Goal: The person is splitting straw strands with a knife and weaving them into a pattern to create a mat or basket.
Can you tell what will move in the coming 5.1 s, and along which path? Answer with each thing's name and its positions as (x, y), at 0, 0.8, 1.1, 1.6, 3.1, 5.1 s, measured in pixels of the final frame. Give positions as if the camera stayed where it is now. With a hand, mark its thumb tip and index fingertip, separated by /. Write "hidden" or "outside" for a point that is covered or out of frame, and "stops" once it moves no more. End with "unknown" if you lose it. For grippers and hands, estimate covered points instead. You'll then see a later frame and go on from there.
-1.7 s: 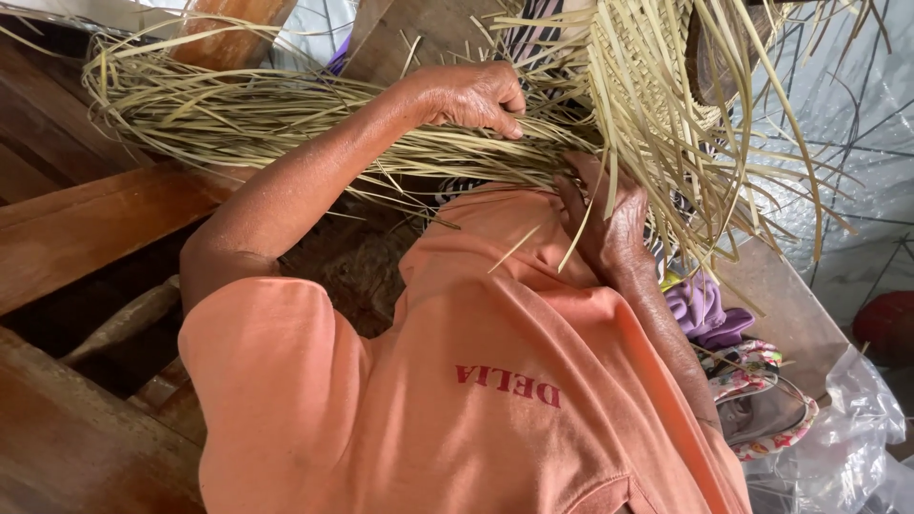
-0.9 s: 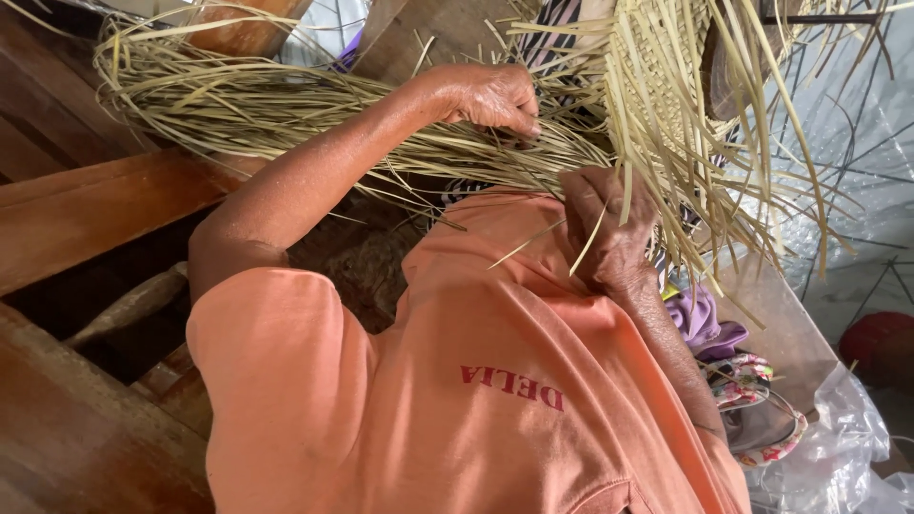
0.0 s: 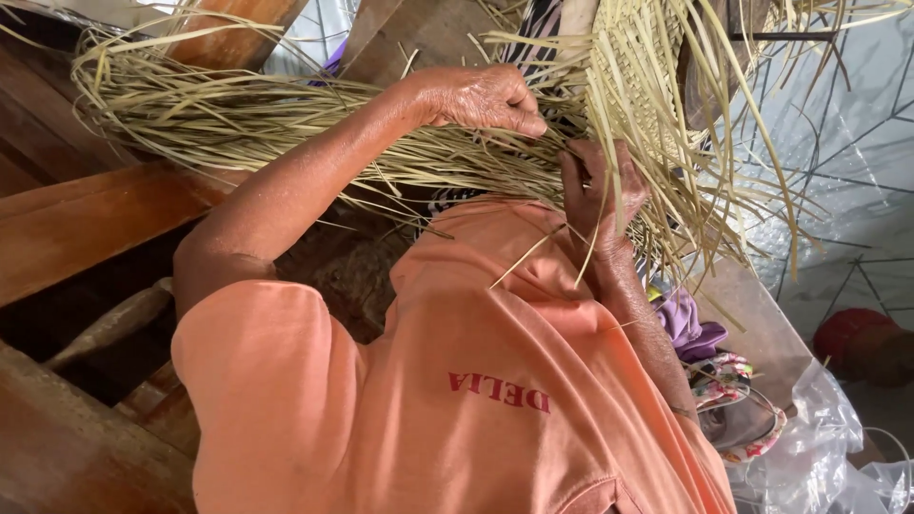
left hand: (537, 135)/(494, 127) (530, 138)/(532, 134) (535, 131)/(538, 126) (546, 129)/(555, 106) outside (625, 175)/(616, 186)
right hand: (565, 150)/(573, 146) (556, 171)/(556, 160) (563, 167)/(568, 162) (576, 166)/(577, 172) (602, 162)/(605, 172) outside

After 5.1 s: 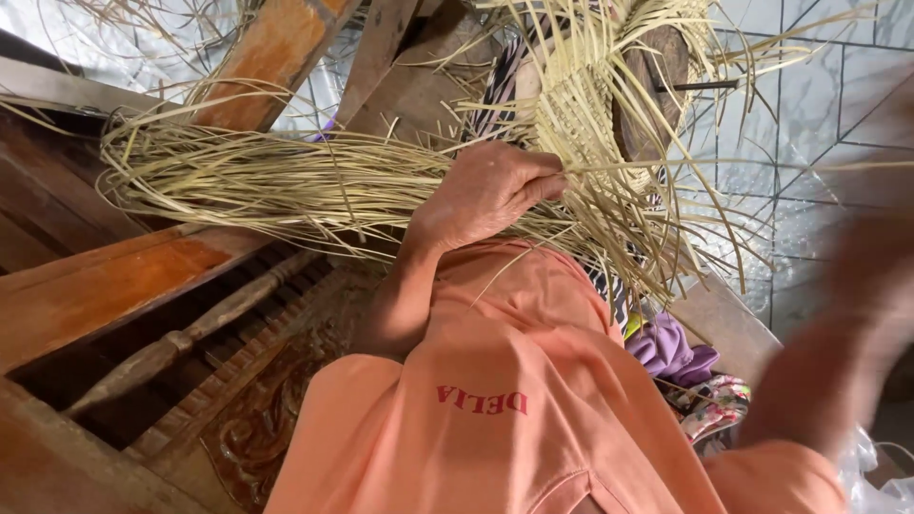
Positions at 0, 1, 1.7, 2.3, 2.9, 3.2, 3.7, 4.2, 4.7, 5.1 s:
knife with yellow-green handle: (631, 326) (631, 326) (631, 326) (631, 326) hidden hidden hidden hidden hidden (774, 342)
single straw strand: (685, 164) (610, 151) (596, 146) (609, 114) (543, 160) (567, 166) (576, 170) (573, 151) (561, 132) (560, 122)
left hand: (564, 179)/(562, 190) (597, 163)/(593, 173) (584, 141)/(578, 157) (532, 80)/(512, 53) (547, 94)/(535, 105) (550, 64)/(517, 46) (583, 142)/(598, 146) (572, 125)/(590, 135) (555, 110)/(576, 109) (559, 115)/(569, 107)
right hand: (817, 160)/(785, 123) (633, 152)/(633, 118) (682, 136)/(657, 138) (767, 71)/(750, 65) (543, 172)/(526, 186) (585, 120)/(562, 137) (606, 72)/(561, 32) (762, 280)/(759, 282) (683, 302)/(698, 300) (844, 311)/(832, 335)

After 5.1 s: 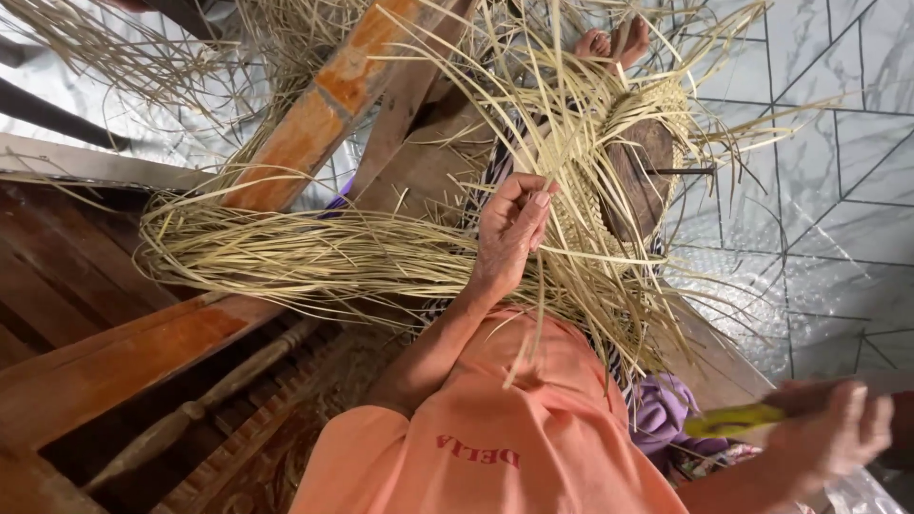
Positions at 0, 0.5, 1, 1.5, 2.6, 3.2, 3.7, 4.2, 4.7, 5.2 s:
knife with yellow-green handle: (778, 410) (636, 271) (591, 266) (631, 280) (561, 311) (618, 273) (574, 271) (637, 284) (585, 281) (571, 291)
single straw strand: (547, 207) (558, 204) (581, 220) (588, 238) (538, 209) (562, 209) (579, 224) (534, 196) (538, 180) (576, 240)
left hand: (545, 202)/(556, 193) (550, 208)/(557, 211) (572, 222)/(573, 233) (537, 233)/(538, 253) (518, 212)/(522, 206) (511, 200)/(514, 198) (540, 219)/(543, 222) (361, 154)/(355, 153) (464, 192)/(469, 201) (543, 250)/(564, 253)
right hand: (845, 382)/(836, 406) (637, 245)/(601, 232) (574, 232)/(573, 241) (632, 222)/(627, 243) (543, 267)/(533, 267) (628, 226)/(616, 250) (578, 232)/(574, 234) (675, 229)/(659, 245) (586, 236)/(578, 246) (567, 254)/(554, 252)

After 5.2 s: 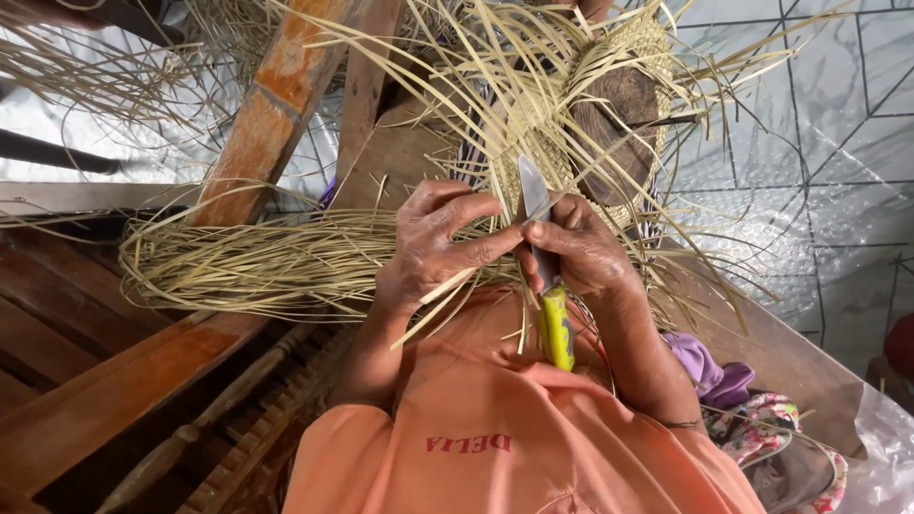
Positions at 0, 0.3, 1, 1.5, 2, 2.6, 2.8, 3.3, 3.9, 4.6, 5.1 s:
knife with yellow-green handle: (547, 267) (548, 267) (606, 252) (553, 250) (615, 267) (598, 239) (555, 242) (529, 259) (597, 243) (554, 245) (690, 229)
single straw strand: (540, 214) (547, 207) (409, 176) (434, 183) (522, 185) (554, 145) (552, 168) (475, 225) (430, 177) (529, 207) (594, 191)
left hand: (504, 231)/(523, 231) (507, 240)/(521, 241) (149, 150)/(123, 156) (528, 196)/(541, 183) (432, 179)/(426, 188) (436, 168)/(439, 172) (476, 183)/(472, 181) (493, 223)/(508, 227) (240, 155)/(249, 167) (523, 215)/(524, 207) (442, 172)/(449, 182)
right hand: (536, 229)/(525, 228) (531, 223)/(529, 231) (623, 192)/(617, 212) (554, 203)/(550, 215) (658, 185)/(642, 203) (611, 191)/(610, 191) (542, 204)/(552, 188) (503, 228)/(504, 221) (609, 194)/(603, 206) (544, 205)/(547, 204) (711, 200)/(706, 204)

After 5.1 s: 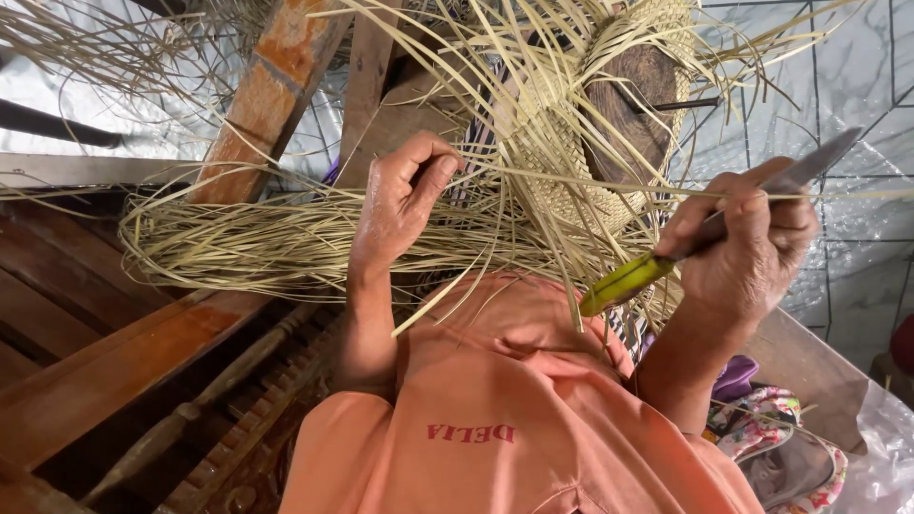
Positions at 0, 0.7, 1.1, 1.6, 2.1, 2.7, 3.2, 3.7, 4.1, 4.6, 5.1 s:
knife with yellow-green handle: (714, 228) (554, 240) (610, 228) (554, 239) (611, 238) (583, 228) (583, 231) (557, 236) (547, 251) (597, 242) (614, 252)
single straw strand: (614, 186) (539, 199) (567, 204) (543, 201) (522, 190) (569, 141) (541, 190) (528, 203) (514, 222) (474, 185) (470, 167)
left hand: (456, 161)/(463, 171) (523, 199)/(525, 211) (506, 194)/(502, 205) (533, 208)/(530, 211) (432, 182)/(429, 202) (469, 185)/(469, 207) (505, 191)/(508, 184) (515, 198)/(517, 202) (512, 224)/(522, 229) (383, 161)/(386, 176) (307, 124)/(321, 133)
right hand: (738, 198)/(732, 202) (535, 211)/(539, 208) (606, 199)/(605, 206) (525, 208)/(534, 206) (621, 192)/(619, 203) (567, 206)/(579, 196) (582, 181)/(578, 202) (528, 218)/(540, 182) (523, 228)/(520, 205) (601, 210)/(604, 221) (644, 205)/(635, 211)

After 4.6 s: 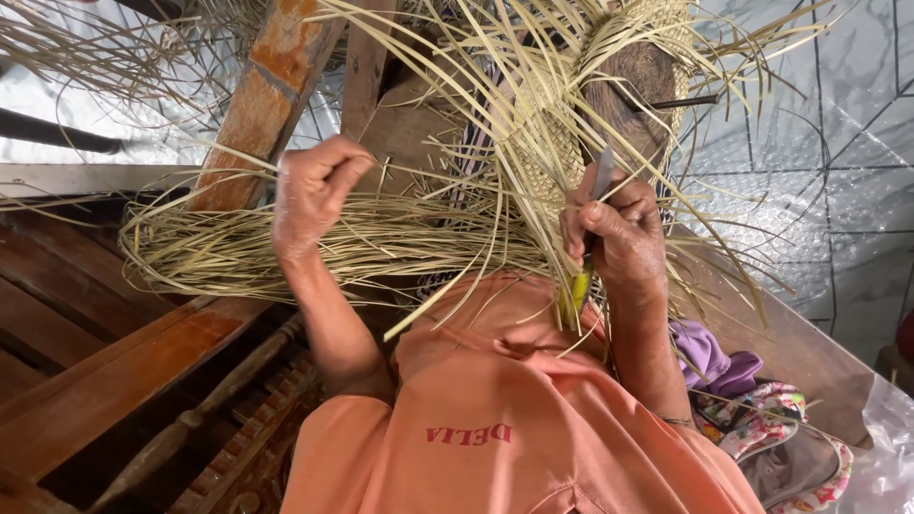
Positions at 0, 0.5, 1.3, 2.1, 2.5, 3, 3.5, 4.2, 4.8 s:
knife with yellow-green handle: (590, 238) (607, 248) (524, 240) (629, 233) (538, 240) (534, 240) (595, 226) (584, 220) (589, 216)
single straw strand: (464, 183) (461, 164) (519, 207) (387, 82) (549, 175) (536, 199) (451, 172) (461, 153) (518, 135)
left hand: (371, 159)/(374, 175) (291, 124)/(306, 133) (498, 215)/(497, 223) (295, 151)/(292, 153) (490, 189)/(491, 206) (490, 212)/(486, 221) (285, 153)/(287, 163) (520, 169)/(527, 156) (452, 154)/(456, 166)
right hand: (593, 205)/(597, 216) (637, 199)/(627, 206) (493, 217)/(497, 204) (650, 173)/(648, 192) (513, 223)/(517, 221) (501, 217)/(511, 212) (602, 185)/(599, 197) (604, 171)/(596, 197) (601, 168)/(596, 185)

